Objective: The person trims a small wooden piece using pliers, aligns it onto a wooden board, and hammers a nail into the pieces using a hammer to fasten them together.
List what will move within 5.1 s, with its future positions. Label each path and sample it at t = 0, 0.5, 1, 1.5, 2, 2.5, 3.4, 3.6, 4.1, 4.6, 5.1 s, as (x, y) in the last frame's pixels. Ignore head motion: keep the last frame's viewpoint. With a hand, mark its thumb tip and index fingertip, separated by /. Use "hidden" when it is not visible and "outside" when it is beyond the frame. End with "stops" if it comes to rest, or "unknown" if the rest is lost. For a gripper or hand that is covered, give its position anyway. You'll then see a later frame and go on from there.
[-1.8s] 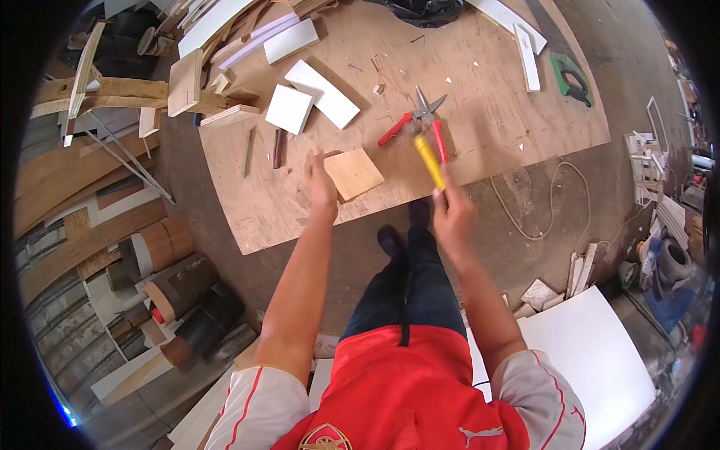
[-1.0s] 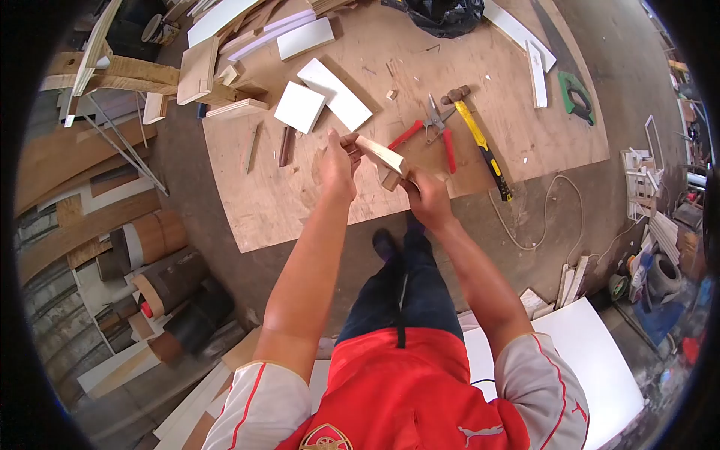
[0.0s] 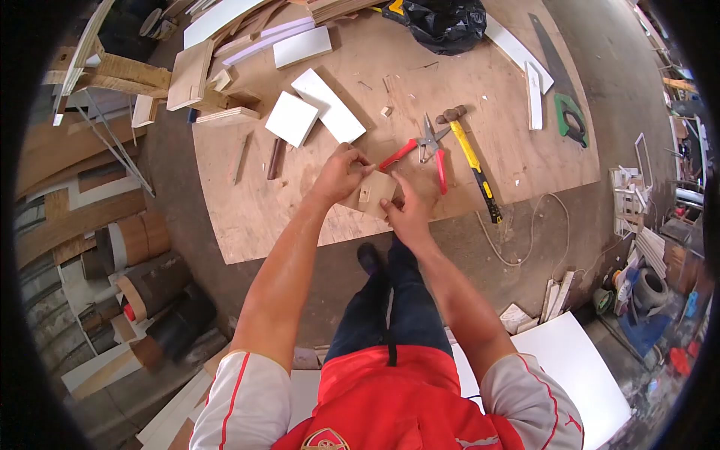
yellow-handled hammer: (472, 160) (472, 160) (472, 160) (472, 160) (476, 162) (407, 278) (412, 271) (412, 270) (408, 281) (405, 279) (405, 273)
square wooden board with small block attached: (370, 192) (356, 195) (379, 229) stops
left hand: (370, 167)/(363, 163) (354, 221)/(341, 197) (369, 247)/(369, 220) (371, 267)/(371, 212) (370, 261)/(376, 215) (367, 259)/(375, 215) (369, 254)/(374, 215) (368, 245)/(374, 215) (367, 244)/(373, 215) (366, 243)/(373, 215) (372, 259)/(373, 212)
right hand: (384, 200)/(394, 174) (367, 216)/(382, 204) (384, 251)/(400, 242) (422, 233)/(436, 227) (472, 176)/(480, 175) (406, 294)/(412, 273) (411, 285)/(423, 264) (411, 284)/(420, 262) (405, 294)/(416, 274) (407, 290)/(418, 271) (404, 287)/(413, 267)

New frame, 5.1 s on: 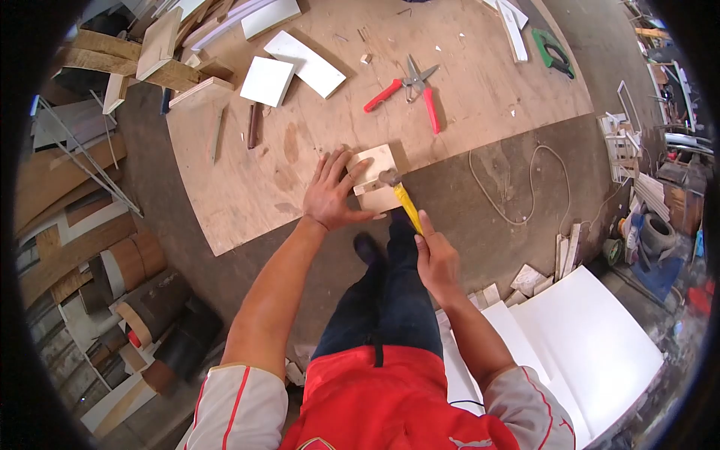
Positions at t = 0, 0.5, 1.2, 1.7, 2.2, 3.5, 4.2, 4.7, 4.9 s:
yellow-handled hammer: (415, 222) (428, 231) (417, 227) (463, 207) (463, 178) (428, 121) (425, 150) (415, 231) (415, 231)
square wooden board with small block attached: (375, 179) (378, 179) (375, 180) (377, 180) (375, 180) (373, 163) (352, 125) (260, 130) (294, 139)
left hand: (375, 215)/(367, 158) (374, 213)/(368, 159) (373, 215)/(365, 159) (370, 216)/(366, 160) (374, 216)/(361, 165) (365, 184)/(358, 154) (310, 121)/(332, 117) (209, 115)/(253, 101) (254, 120)/(281, 125)
right hand: (416, 239)/(423, 211) (421, 244)/(435, 218) (416, 244)/(426, 216) (458, 225)/(469, 198) (461, 199)/(469, 172) (410, 146)/(412, 150) (388, 86)/(384, 88) (274, 89)/(292, 82) (340, 118)/(356, 98)

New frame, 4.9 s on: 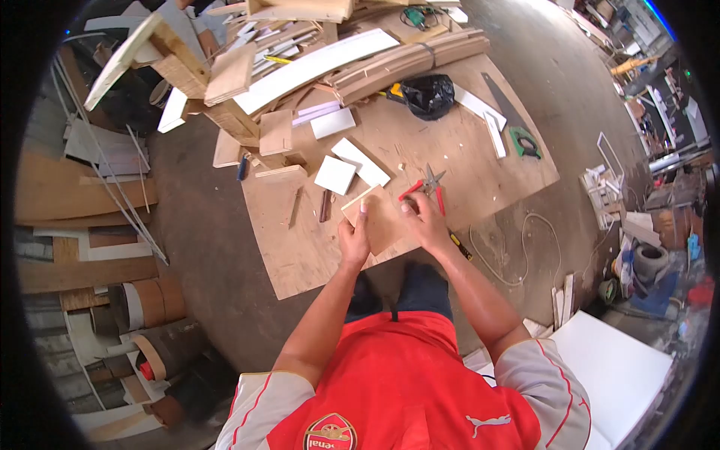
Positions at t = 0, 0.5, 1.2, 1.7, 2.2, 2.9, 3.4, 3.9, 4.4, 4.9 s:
yellow-handled hammer: (453, 237) (439, 212) (439, 224) (439, 224) (437, 222) (414, 272) (407, 267) (406, 266) (399, 262) (410, 264)
square wooden board with small block attached: (377, 218) (386, 211) (390, 221) (394, 220) (396, 222) (396, 226) stops
left hand: (359, 205)/(367, 209) (365, 203)/(370, 208) (393, 225)/(381, 225) (394, 226)/(390, 220) (396, 223)/(390, 210) (400, 213)/(392, 218) (395, 210)/(391, 221) (403, 211)/(393, 216) stops
right hand: (403, 209)/(409, 198) (434, 223)/(446, 211) (399, 216)/(400, 211) (395, 217)/(400, 204) (437, 229)/(448, 219) (411, 277)/(418, 271) (404, 272)/(417, 259) (403, 273)/(417, 259) (398, 270)/(413, 254) (404, 268)/(418, 255)

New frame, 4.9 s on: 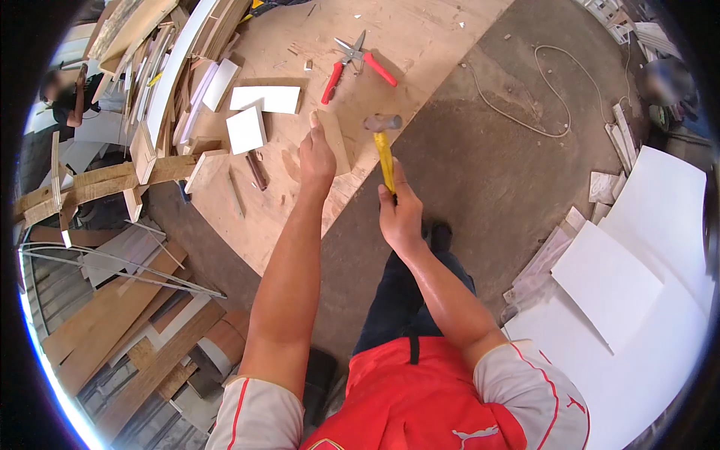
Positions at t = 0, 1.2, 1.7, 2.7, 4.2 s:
yellow-handled hammer: (388, 177) (367, 189) (374, 188) (395, 154) (420, 104)
square wooden board with small block attached: (333, 141) (330, 144) (329, 144) (326, 137) (390, 146)
left hand: (314, 114)/(324, 130) (310, 119)/(323, 134) (308, 119)/(326, 137) (328, 146)/(308, 141) (403, 158)/(405, 158)
right hand: (377, 190)/(388, 160) (369, 188)/(378, 163) (363, 197)/(372, 174) (388, 163)/(395, 143) (412, 112)/(412, 93)

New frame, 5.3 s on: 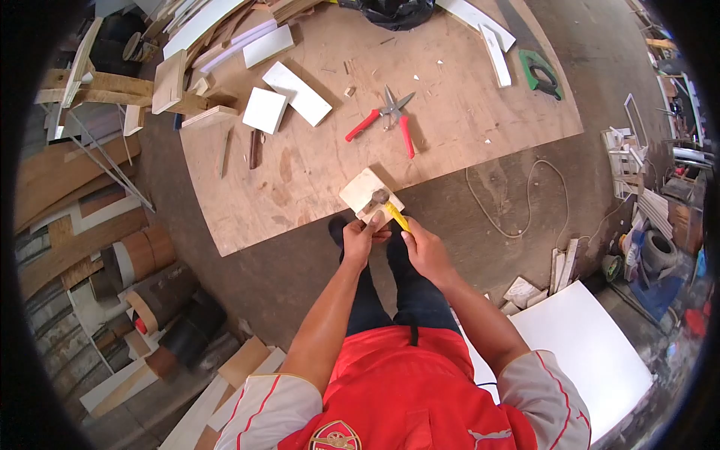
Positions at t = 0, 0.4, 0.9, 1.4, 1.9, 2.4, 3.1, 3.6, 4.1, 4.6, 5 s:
yellow-handled hammer: (404, 225) (446, 198) (441, 128) (407, 146) (415, 184) (397, 145) (398, 217) (376, 220) (383, 209) stops
square wooden board with small block attached: (370, 197) (368, 200) (308, 164) (358, 155) (375, 168) (349, 149) (358, 165) stops
left hand: (376, 215)/(380, 218) (357, 221)/(373, 221) (312, 199)/(311, 210) (343, 182)/(340, 196) (345, 170)/(353, 167) (349, 166)/(344, 155) (359, 134)/(358, 128) (355, 133)/(366, 136) stops
right hand: (404, 234)/(405, 218) (444, 206)/(451, 190) (439, 138)/(446, 121) (386, 145)/(397, 155) (395, 175)/(400, 187) (382, 148)/(392, 143) (393, 215)/(402, 196) (372, 219)/(390, 198) stops

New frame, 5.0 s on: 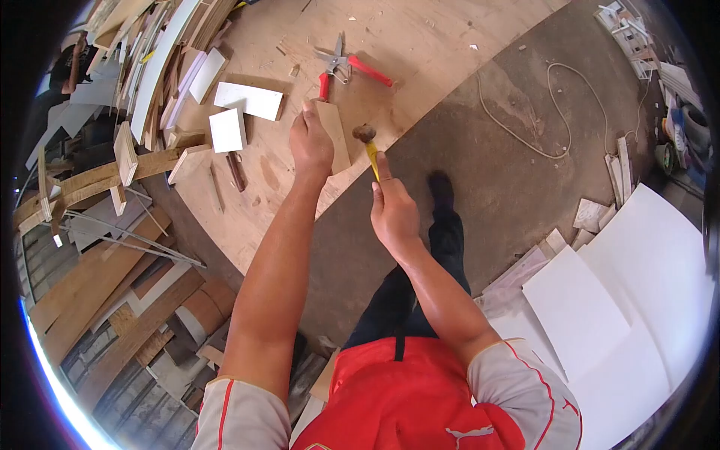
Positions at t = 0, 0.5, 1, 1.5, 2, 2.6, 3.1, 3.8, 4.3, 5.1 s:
yellow-handled hammer: (377, 173) (376, 175) (375, 178) (383, 170) (365, 176) (428, 60) (412, 42) stops
square wooden board with small block attached: (333, 137) (333, 137) (333, 137) (331, 137) (329, 139) (326, 132) (337, 135) (306, 142) (308, 152) (301, 154)
left hand: (305, 103)/(322, 108) (307, 102)/(322, 108) (307, 101)/(324, 107) (304, 102)/(321, 107) (302, 102)/(321, 106) (337, 135)/(302, 130) (343, 169)/(322, 147) (315, 168)/(276, 158) (321, 174)/(276, 159) (304, 176)/(263, 161)
right hand: (374, 189)/(382, 153) (374, 189)/(381, 154) (370, 189)/(381, 151) (376, 176)/(395, 139) (360, 185)/(369, 151) (422, 65)/(418, 39) (327, 108)/(339, 100) (318, 132)/(321, 117) (322, 141)/(320, 124) (313, 142)/(315, 124)

